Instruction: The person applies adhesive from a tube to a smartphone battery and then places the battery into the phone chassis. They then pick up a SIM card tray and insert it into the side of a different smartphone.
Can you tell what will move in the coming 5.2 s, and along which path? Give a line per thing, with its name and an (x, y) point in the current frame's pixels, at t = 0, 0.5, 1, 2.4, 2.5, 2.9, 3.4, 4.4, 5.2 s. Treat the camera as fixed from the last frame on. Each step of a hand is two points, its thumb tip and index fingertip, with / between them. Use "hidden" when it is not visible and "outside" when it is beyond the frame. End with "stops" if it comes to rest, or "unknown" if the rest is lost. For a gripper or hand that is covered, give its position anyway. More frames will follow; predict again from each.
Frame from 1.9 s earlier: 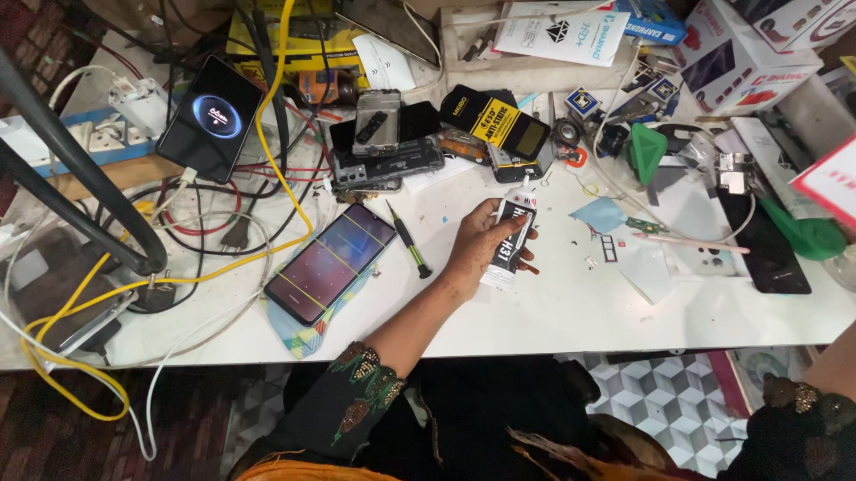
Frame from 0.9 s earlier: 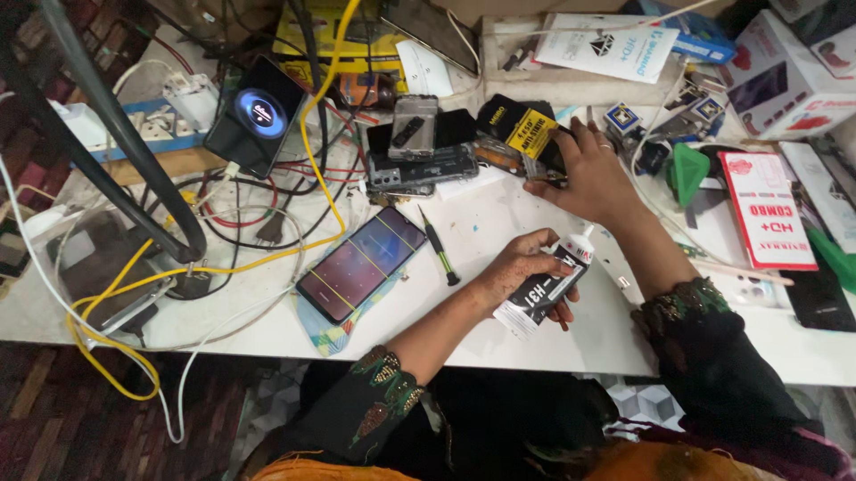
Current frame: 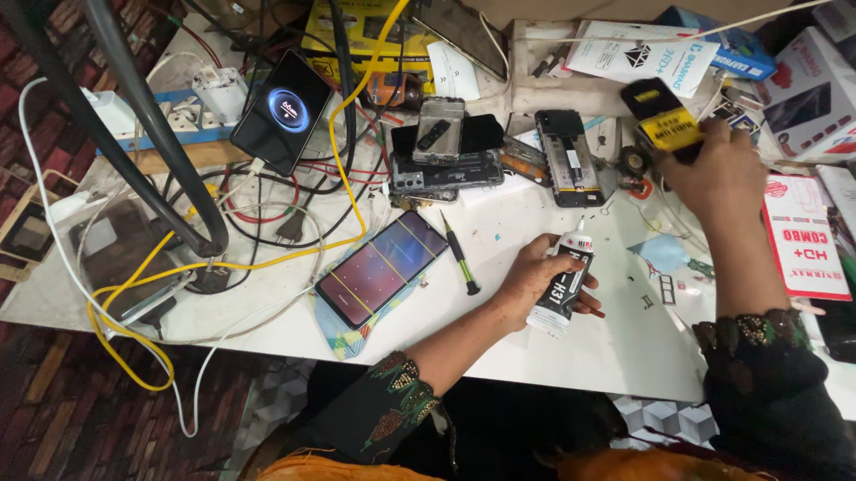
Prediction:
black and white adhesive tube: (562, 283) (546, 268) (542, 264) (522, 244) (501, 237) (500, 235) (511, 235) (614, 235) (637, 232)
yellow and black screen protector: (666, 122) (609, 133) (628, 166) stops
open phone chassis with exposed battery: (570, 158) (570, 158) (554, 158) (614, 194) (582, 202) (539, 195) stops
left hand: (577, 264)/(577, 248) (558, 253)/(542, 225) (552, 253)/(534, 225) (500, 215)/(499, 202) (468, 211)/(477, 197) (469, 204)/(473, 194) (483, 203)/(490, 194) (566, 232)/(563, 220) (519, 204)/(539, 205)
right hand: (652, 158)/(706, 130) (602, 152)/(622, 141) (538, 175)/(588, 132) (604, 211)/(650, 169) (569, 215)/(612, 174) (520, 212)/(564, 183) (560, 211)/(570, 194) (663, 246)/(625, 228) (619, 212)/(610, 211)

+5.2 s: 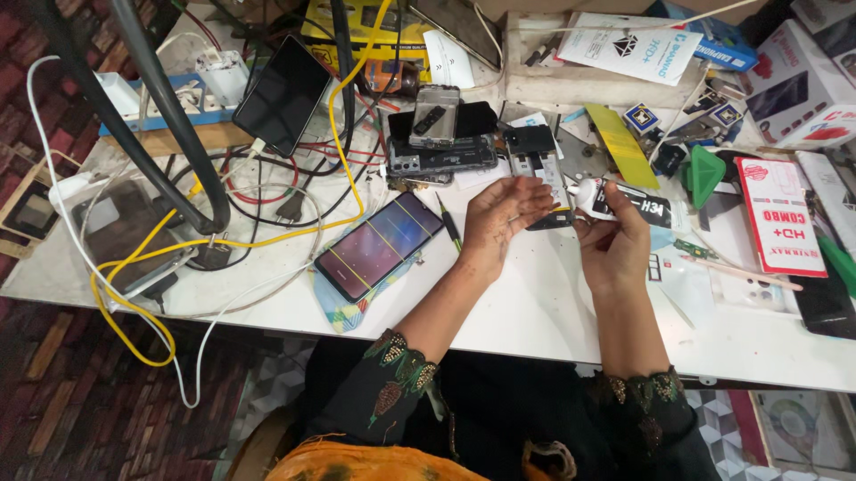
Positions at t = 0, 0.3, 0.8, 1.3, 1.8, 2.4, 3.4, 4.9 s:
black and white adhesive tube: (631, 207) (622, 205) (608, 208) (653, 206) (644, 208) (631, 210) (621, 209) (620, 213)
left hand: (519, 180)/(537, 183) (554, 199)/(555, 187) (532, 193)/(530, 193) (497, 187)/(498, 181) (530, 185)/(539, 190) (538, 193)/(544, 205) (542, 212)/(548, 201) (537, 196)/(543, 199)
right hand: (614, 189)/(606, 188) (604, 189)/(595, 188) (579, 195)/(594, 181) (623, 186)/(628, 176) (620, 190)/(623, 180) (608, 194)/(614, 181) (601, 200)/(602, 193) (605, 203)/(605, 203)

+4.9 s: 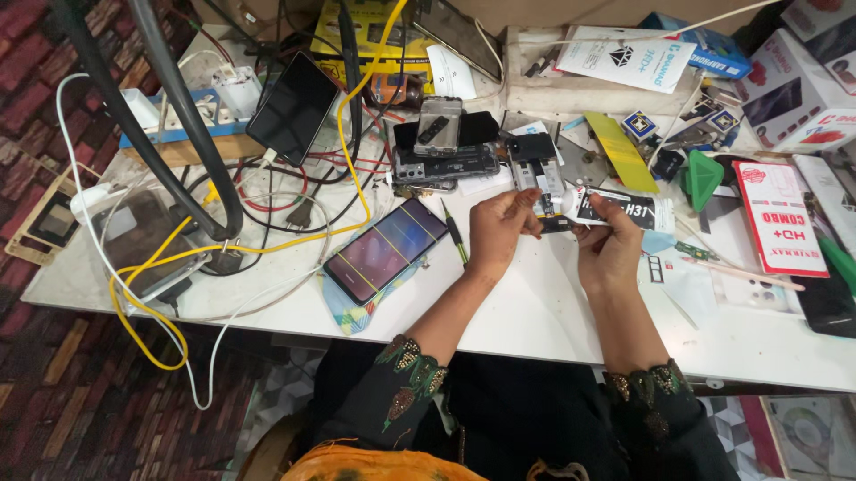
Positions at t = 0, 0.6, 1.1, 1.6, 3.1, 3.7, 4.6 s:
black and white adhesive tube: (617, 210) (622, 207) (623, 209) (619, 208) (628, 209) (624, 209) (601, 223)
left hand: (535, 193)/(542, 197) (548, 204)/(550, 190) (531, 207)/(536, 187) (541, 199)/(540, 197) (476, 156)/(542, 165) (536, 188)/(542, 207) (530, 204)/(537, 208)
right hand: (601, 201)/(602, 200) (609, 199)/(606, 197) (606, 199)/(601, 197) (595, 200)/(610, 188) (611, 201)/(615, 193) (599, 199)/(615, 186) (563, 211)/(577, 203)

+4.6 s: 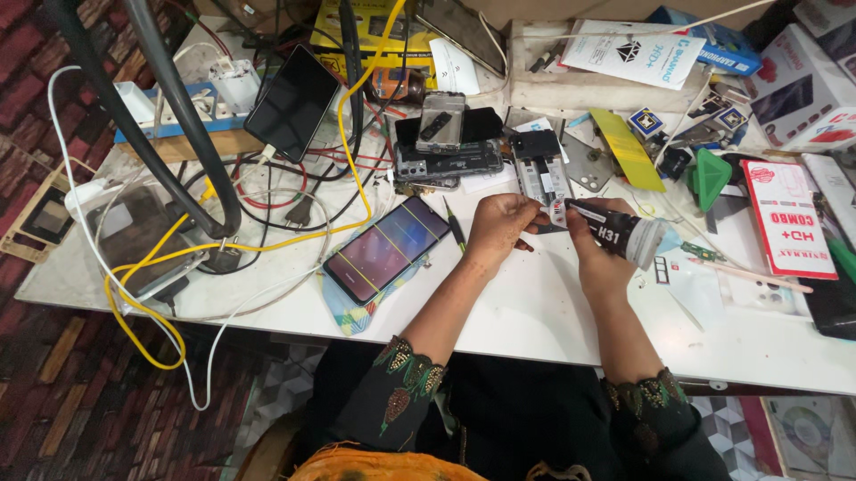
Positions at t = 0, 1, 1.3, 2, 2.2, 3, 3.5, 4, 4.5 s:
black and white adhesive tube: (609, 228) (603, 226) (605, 226) (647, 216) (645, 216) (644, 216) (634, 217) (649, 210) (653, 209)
left hand: (535, 207)/(542, 212) (528, 203)/(535, 209) (526, 202)/(533, 209) (549, 199)/(549, 190) (553, 204)/(554, 194) (548, 213)/(555, 200) (548, 219)/(544, 216) (537, 211)/(547, 223) (557, 208)/(559, 216)
right hand: (570, 215)/(584, 208) (565, 213)/(576, 205) (566, 214)/(578, 206) (622, 204)/(637, 192) (619, 204)/(637, 195) (612, 203)/(631, 195) (595, 211)/(613, 198) (618, 216)/(625, 200) (626, 211)/(638, 194)

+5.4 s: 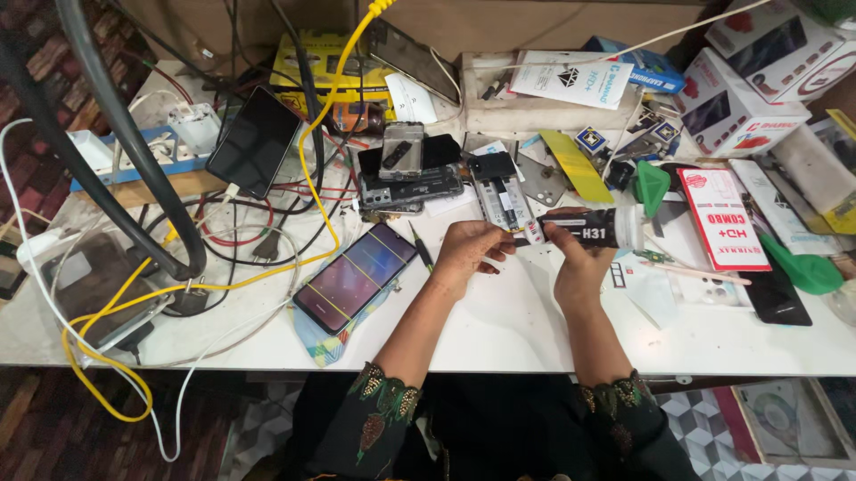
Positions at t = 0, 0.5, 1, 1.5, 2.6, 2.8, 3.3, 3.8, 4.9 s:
left hand: (498, 232)/(507, 241) (491, 210)/(481, 218) (485, 204)/(491, 215) (499, 209)/(499, 228) (494, 210)/(487, 211) (489, 206)/(491, 220) (519, 224)/(504, 233) (521, 234)/(524, 221) (508, 235)/(504, 234)
right hand: (553, 230)/(564, 215) (559, 226)/(567, 213) (556, 224)/(567, 212) (559, 225)/(568, 212) (561, 225)/(574, 210) (569, 222)/(583, 207) (585, 222)/(580, 217) (580, 220)/(578, 217) (557, 224)/(575, 206)

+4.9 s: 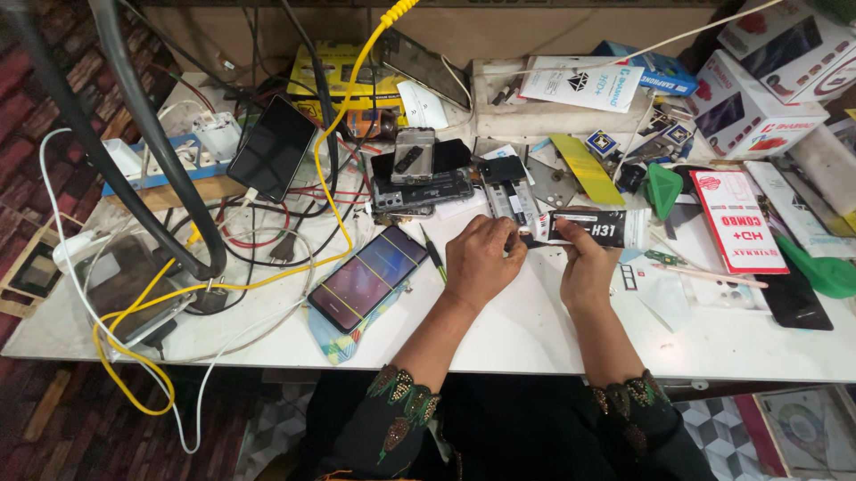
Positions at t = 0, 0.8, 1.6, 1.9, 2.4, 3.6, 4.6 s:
black and white adhesive tube: (591, 227) (605, 225) (593, 224) (590, 224) (583, 224) (583, 225) (657, 227)
left hand: (515, 237)/(511, 236) (512, 220)/(505, 211) (528, 228)/(532, 217) (524, 228)/(528, 218) (518, 220)/(520, 216) (490, 204)/(507, 202) (516, 229)/(518, 237)
right hand: (565, 226)/(582, 208) (587, 218)/(588, 210) (580, 216)/(582, 214) (577, 217)/(577, 215) (566, 216)/(566, 213) (568, 218)/(569, 215) (652, 224)/(649, 224)

